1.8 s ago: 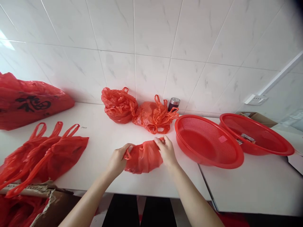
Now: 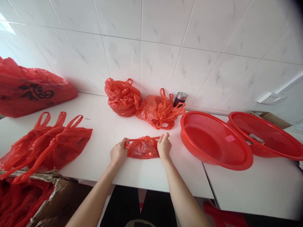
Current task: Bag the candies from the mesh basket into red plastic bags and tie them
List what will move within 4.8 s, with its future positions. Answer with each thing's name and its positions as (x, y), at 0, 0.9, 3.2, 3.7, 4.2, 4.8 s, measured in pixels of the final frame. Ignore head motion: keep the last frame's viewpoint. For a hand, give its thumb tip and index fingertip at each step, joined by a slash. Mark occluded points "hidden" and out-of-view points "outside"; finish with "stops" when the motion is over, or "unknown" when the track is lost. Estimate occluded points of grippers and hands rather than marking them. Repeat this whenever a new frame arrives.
small red plastic bag: (143, 148) (109, 147) (89, 135) stops
red mesh basket: (264, 136) hidden hidden (154, 134) (192, 144) (221, 145)
handful of red patterned candies: hidden hidden hidden (199, 136) (208, 146) (230, 153)
white and orange wrapped candies: (256, 138) hidden hidden (163, 116) (185, 131) (219, 138)
left hand: (126, 146)/(129, 146) (123, 135)/(124, 132) unknown
right hand: (163, 136)/(162, 136) (165, 134)/(169, 134) unknown

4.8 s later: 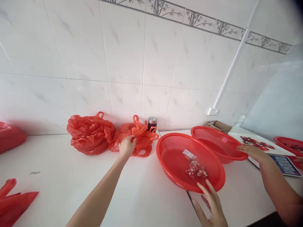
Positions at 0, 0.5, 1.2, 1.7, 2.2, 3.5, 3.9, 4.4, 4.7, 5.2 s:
small red plastic bag: (140, 136) (131, 198) (126, 204) (117, 215) outside (133, 202) outside outside (140, 226) outside
red mesh basket: (190, 162) (174, 165) stops
handful of red patterned candies: (196, 170) (185, 171) (185, 171) (185, 171) (185, 171) (185, 171) (185, 171) (175, 175) (171, 175) (174, 174)
left hand: (134, 139)/(134, 137) (107, 218)/(111, 211) (122, 207)/(127, 204) (88, 206)/(92, 202) outside (102, 195)/(112, 176) outside/(110, 203) outside/(103, 220) (108, 216)/(109, 190) (109, 220)/(108, 192)
right hand: (198, 198)/(199, 185) (142, 202)/(144, 191) unknown

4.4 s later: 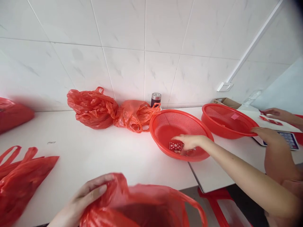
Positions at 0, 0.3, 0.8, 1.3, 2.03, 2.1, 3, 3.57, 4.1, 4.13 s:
small red plastic bag: (142, 207) (146, 182) (146, 187) (155, 182) (149, 178) (148, 178) (146, 181) (147, 183) (140, 178) (141, 179)
handful of red patterned candies: (177, 146) (174, 146) (176, 145) (143, 160) (138, 175) stops
white and orange wrapped candies: (189, 130) (189, 130) (189, 130) (189, 130) (189, 130) (189, 130) (185, 144) (157, 163) (154, 166) (154, 166)
left hand: (109, 184)/(114, 178) (118, 175)/(117, 156) (118, 178)/(115, 158) (131, 173)/(123, 152) (124, 178)/(122, 158) (123, 179)/(122, 158) (120, 181)/(117, 160) (123, 179)/(120, 157) (111, 181)/(112, 174) (112, 182)/(113, 177)
right hand: (181, 152)/(172, 137) (177, 154)/(171, 144) (181, 151)/(173, 145) (145, 164)/(141, 155) (162, 144)/(156, 137) (170, 145)/(165, 133) (188, 156)/(181, 145) (162, 171)/(151, 158) (177, 179)/(168, 170) (179, 182)/(171, 171)

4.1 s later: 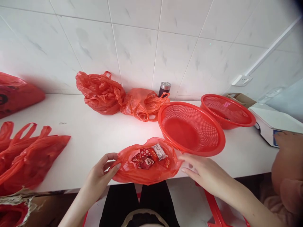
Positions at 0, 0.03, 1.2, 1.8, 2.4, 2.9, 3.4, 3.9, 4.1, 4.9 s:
small red plastic bag: (147, 163) (147, 163) (127, 154) (119, 168) (125, 153) (128, 159) (130, 151) (126, 153) (125, 153) (127, 142)
left hand: (120, 162)/(120, 156) (120, 163)/(120, 159) (77, 119)/(87, 117) (138, 121)/(135, 131) (127, 140)/(135, 143) (124, 135)/(129, 126) (99, 156)/(107, 155) (106, 147)/(112, 142) (113, 140)/(117, 140) (114, 132)/(117, 134)
right hand: (182, 167)/(174, 158) (184, 170)/(176, 159) (176, 115)/(170, 110) (117, 111)/(112, 98) (138, 122)/(130, 117) (142, 121)/(139, 126) (166, 110)/(171, 110) (134, 140)/(135, 136) (133, 143)/(133, 142) (141, 135)/(140, 136)

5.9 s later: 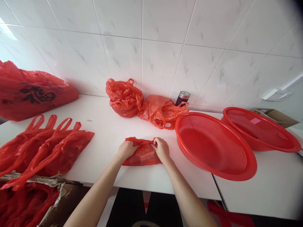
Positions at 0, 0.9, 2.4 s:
small red plastic bag: (142, 153) (139, 157) (95, 145)
left hand: (139, 145)/(137, 145) (128, 144)/(131, 149) (93, 130)/(92, 131)
right hand: (153, 144)/(155, 146) (162, 141)/(168, 144) (161, 139)/(163, 140)

